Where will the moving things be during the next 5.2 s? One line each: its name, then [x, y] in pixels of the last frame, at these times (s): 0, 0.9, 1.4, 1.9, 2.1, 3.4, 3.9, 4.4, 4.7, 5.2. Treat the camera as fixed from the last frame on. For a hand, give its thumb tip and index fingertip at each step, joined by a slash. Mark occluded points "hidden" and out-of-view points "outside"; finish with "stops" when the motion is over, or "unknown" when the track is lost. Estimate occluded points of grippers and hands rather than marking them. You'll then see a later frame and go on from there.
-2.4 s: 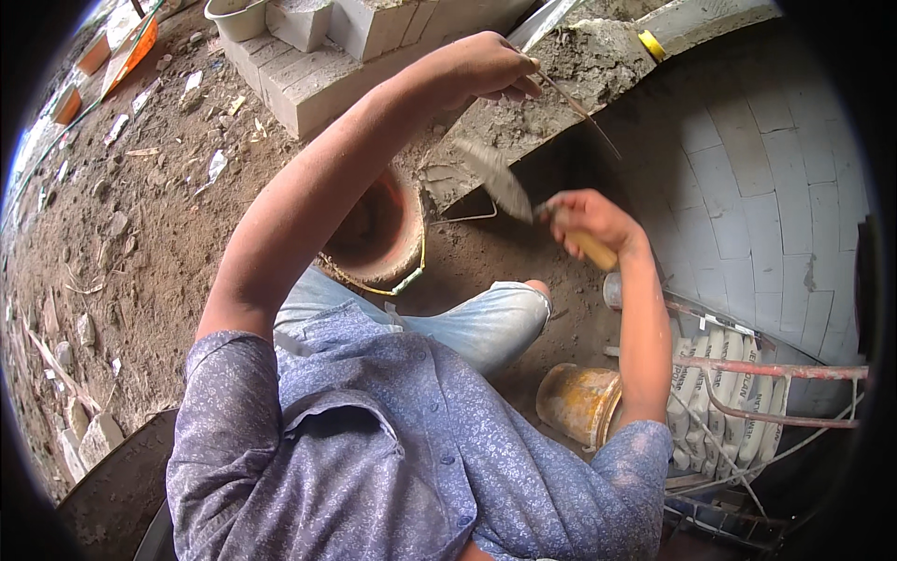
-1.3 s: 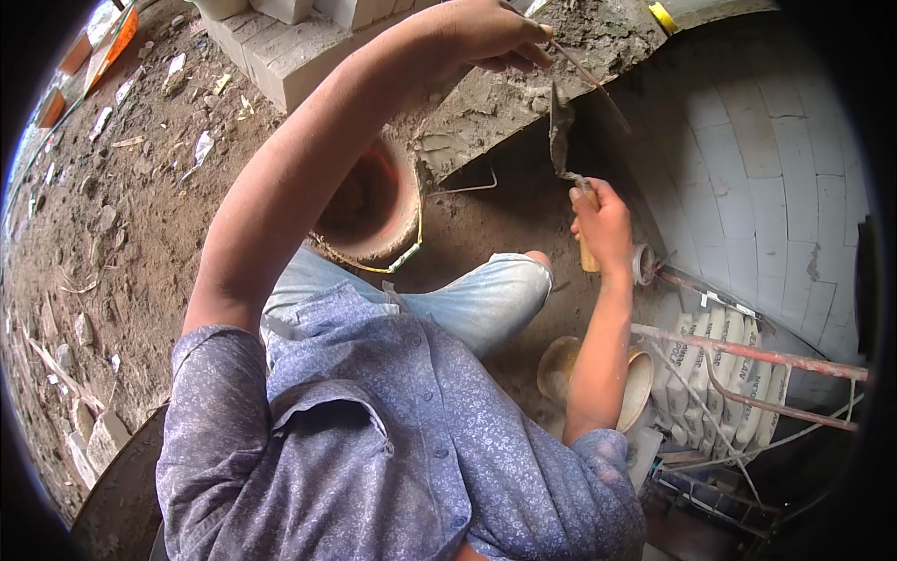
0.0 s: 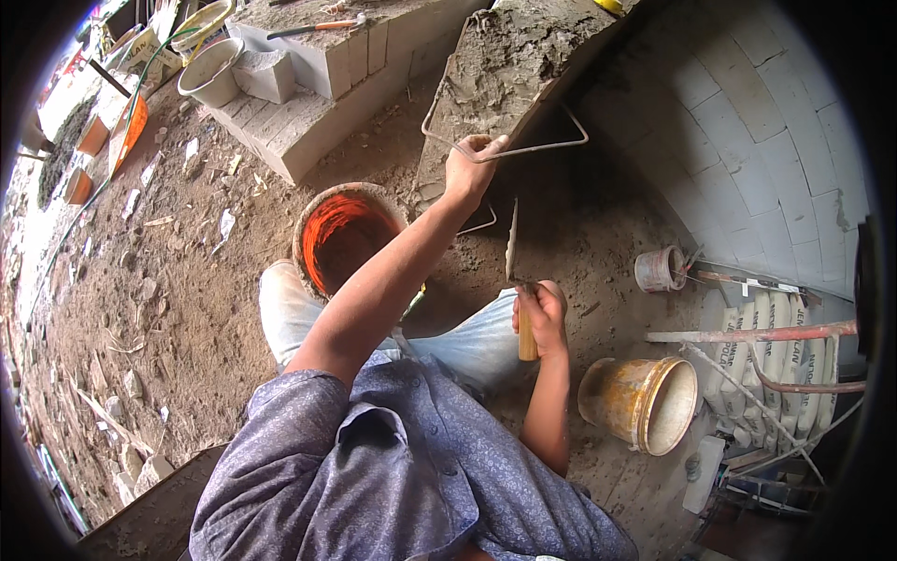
trowel with wooden handle: [516, 275] [473, 187] [520, 175] [532, 189] [479, 230] [544, 178] [586, 239] [528, 193] [639, 121] [565, 142]
bent rebar clamp: [484, 154] [483, 93] [492, 85] [486, 83] [474, 72] [530, 108] [477, 114] [474, 164] stops
left hand: [504, 142]/[496, 147] [461, 102]/[474, 92] [472, 81]/[478, 87] [456, 99]/[477, 87] [438, 86]/[464, 75] [454, 88]/[463, 76] [457, 89]/[459, 101] [409, 165]/[416, 164] [268, 233]/[266, 225] [250, 272]/[244, 266]
right hand: [522, 290]/[518, 296] [481, 197]/[489, 188] [529, 190]/[540, 182] [550, 233]/[563, 212] [517, 251]/[510, 230] [555, 205]/[565, 198] [597, 276]/[611, 261] [566, 219]/[559, 197] [657, 152]/[636, 143] [586, 161]/[583, 149]

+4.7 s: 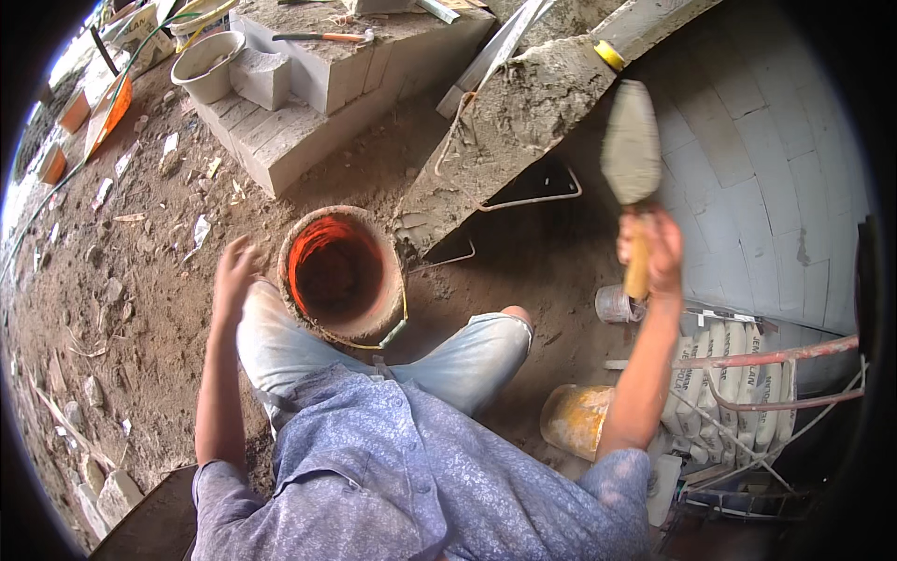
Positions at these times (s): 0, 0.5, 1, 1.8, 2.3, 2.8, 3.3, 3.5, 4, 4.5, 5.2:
trowel with wooden handle: [634, 182] [567, 195] [432, 235] [482, 203] [518, 242] [469, 242] [431, 215] [452, 215] [507, 239] [468, 245] [441, 282]
orange mortar bucket: [341, 273] [341, 273] [341, 273] [341, 273] [341, 273] [341, 273] [341, 273] [341, 273] [341, 273] [341, 273] [295, 290]
left hand: [253, 248]/[248, 239] [227, 286]/[219, 279] [285, 242]/[274, 220] [204, 332]/[196, 328] [230, 339]/[224, 341] [234, 363]/[241, 364] [234, 361]/[235, 361] [237, 360]/[236, 359] [230, 343]/[210, 339] [274, 235]/[245, 218] [231, 245]/[237, 248]
right hand: [646, 212]/[628, 201] [585, 216]/[581, 203] [438, 255]/[447, 247] [480, 229]/[488, 221] [513, 274]/[528, 262] [476, 257]/[479, 253] [438, 231]/[446, 221] [458, 236]/[467, 225] [516, 268]/[527, 255] [480, 263]/[481, 260] [456, 320]/[458, 302]

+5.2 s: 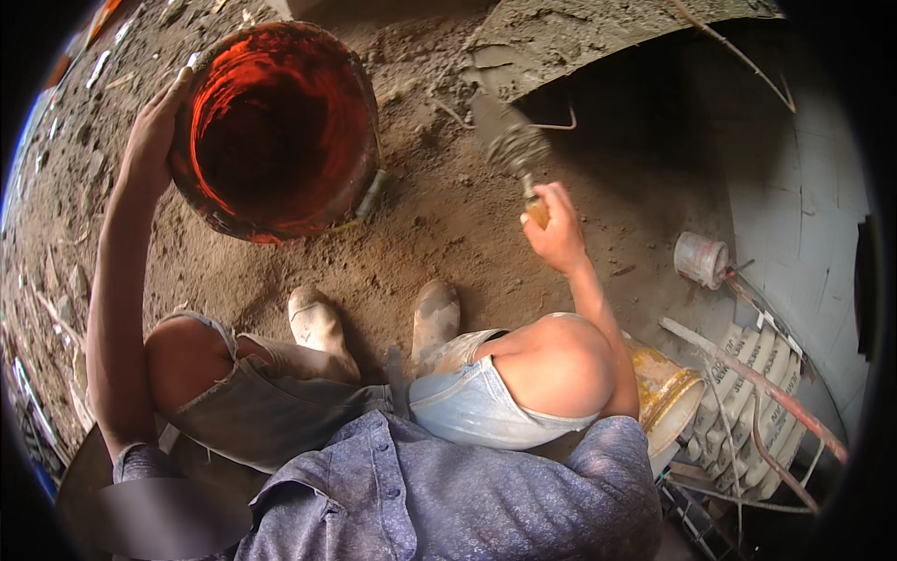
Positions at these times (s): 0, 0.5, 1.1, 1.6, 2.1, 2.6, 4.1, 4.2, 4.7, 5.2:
trowel with wooden handle: [519, 154] [564, 226] [541, 216] [446, 212] [452, 170] [495, 117] [396, 132] [451, 118] [611, 132] [530, 201]
orange mortar bucket: [275, 132] [296, 136] [291, 136] [247, 136] [250, 133] [277, 123] [268, 132] [266, 131] [271, 139] [221, 140]
left hand: [181, 73]/[200, 78] [205, 61]/[214, 83] [180, 59]/[183, 63] [131, 99]/[145, 109] [131, 98]/[154, 98] [222, 51]/[216, 53] [193, 69]/[203, 71] [189, 70]/[200, 71] [203, 57]/[210, 66] [160, 95]/[151, 86]
right hand: [528, 215]/[537, 191] [533, 267]/[553, 255] [538, 237]/[537, 239] [475, 240]/[466, 238] [509, 216]/[508, 190] [542, 154]/[537, 133] [448, 170]/[451, 144] [496, 166]/[497, 138] [618, 160]/[611, 148] [557, 228]/[556, 220]

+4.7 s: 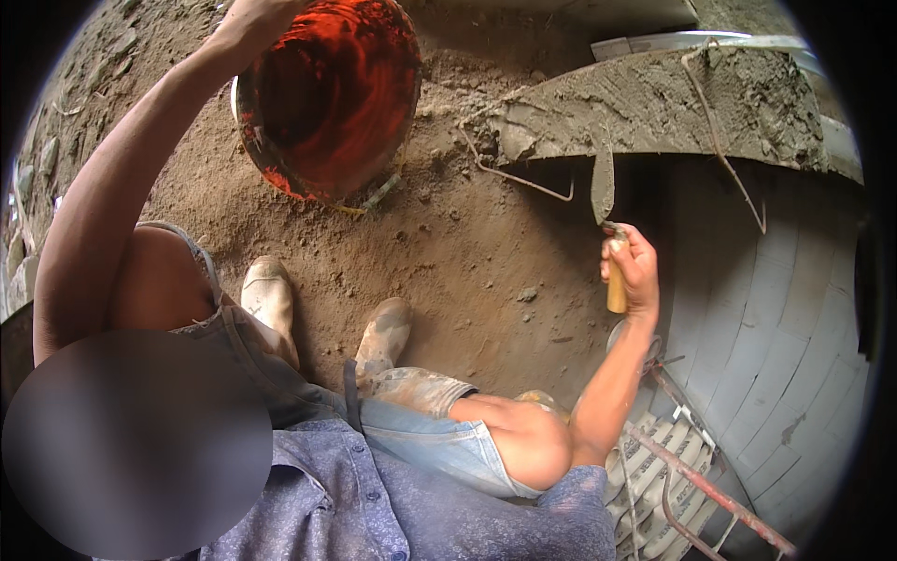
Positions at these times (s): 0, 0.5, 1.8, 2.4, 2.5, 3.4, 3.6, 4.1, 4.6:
trowel with wooden handle: [605, 213] [506, 252] [548, 211] [513, 196] [517, 202] [564, 188] [564, 216] [498, 159] [519, 148]
orange mortar bucket: [328, 95] [272, 72] [284, 45] stops
bent rebar clamp: [481, 165] [481, 165] [557, 126] [546, 105] [544, 103] [545, 97] [547, 97] [555, 99] [552, 105]
left hand: outside outside [535, 99]/[521, 103] [543, 91]/[529, 101] [541, 86]/[528, 96] [551, 83]/[544, 95] [550, 87]/[538, 97] [557, 83]/[549, 94] [555, 80]/[544, 91]
right hand: [605, 237]/[600, 226] [523, 282]/[523, 275] [516, 240]/[534, 235] [494, 219]/[511, 217] [496, 231]/[513, 226] [537, 220]/[555, 219] [524, 244]/[543, 244] [473, 191]/[491, 186] [503, 181]/[521, 176]

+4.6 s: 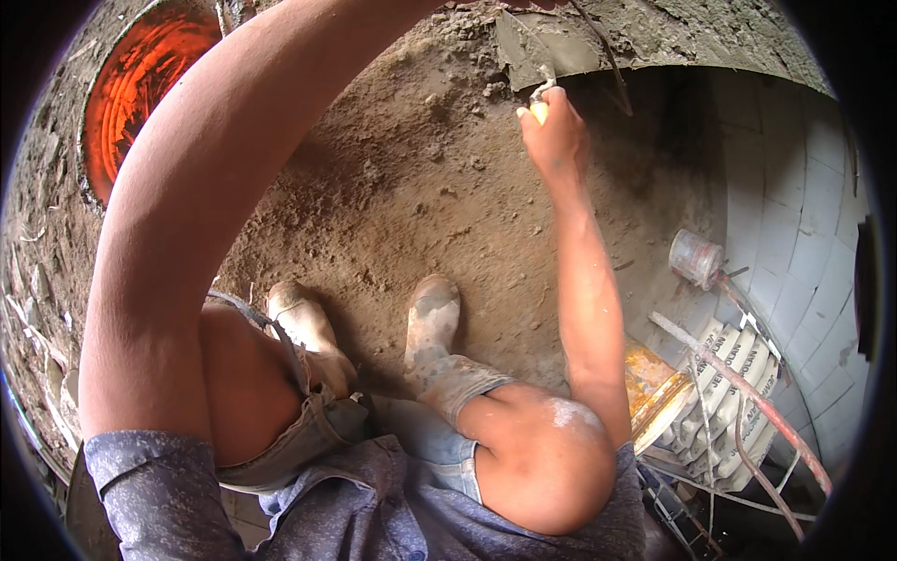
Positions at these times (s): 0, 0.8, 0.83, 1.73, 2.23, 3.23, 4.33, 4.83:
trowel with wooden handle: [533, 67] [523, 73] [525, 73] [588, 108] [566, 178] outside [384, 108] [340, 165]
orange mortar bucket: [147, 95] [147, 95] [147, 95] [147, 95] [147, 95] [153, 99] [371, 152] [412, 148]
bent rebar clamp: [583, 14] [571, 8] [568, 7] [586, 11] [560, 81] [492, 105] stops
left hand: outside outside outside outside [485, 22]/[480, 28] [99, 114]/[96, 79] [250, 90]/outside [276, 86]/outside
right hand: [524, 112]/[545, 101] [507, 114]/[527, 103] [510, 114]/[530, 104] [560, 151]/[581, 144] [540, 222]/[558, 214] [612, 554]/[664, 544] [428, 142]/[421, 125] [384, 209]/[392, 183]

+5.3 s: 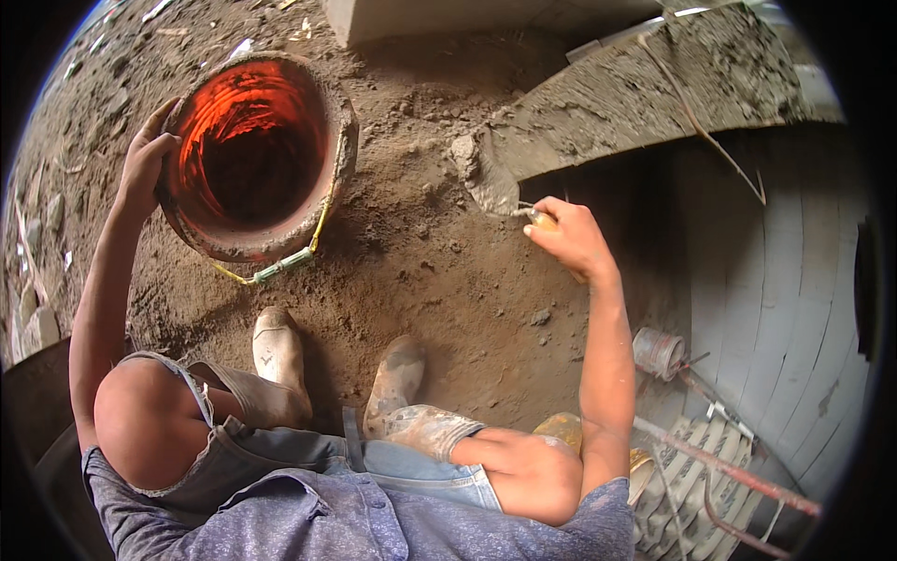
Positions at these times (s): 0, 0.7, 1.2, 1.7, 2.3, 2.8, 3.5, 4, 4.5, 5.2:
trowel with wooden handle: [496, 189] [534, 172] [524, 162] [558, 178] [537, 151] [508, 167] [559, 189] [589, 212] [577, 179] hidden
orange mortar bucket: [256, 157] [256, 160] [263, 163] [261, 167] [261, 166] [266, 167] [272, 160] [286, 150] [280, 149] hidden
left hand: [176, 141]/[183, 101] [179, 135]/[184, 99] [186, 132]/[192, 93] [187, 131]/[192, 93] [191, 129]/[197, 91] [194, 125]/[200, 88] [194, 119]/[198, 85] [205, 91]/[225, 70] [212, 127]/[213, 106] unknown
right hand: [534, 232]/[537, 216] [534, 207]/[543, 205] [519, 200]/[538, 194] [531, 214]/[555, 208] [519, 177]/[544, 173] [500, 204]/[526, 189] [539, 218]/[559, 213] [561, 263]/[573, 253] [561, 226]/[573, 217] unknown

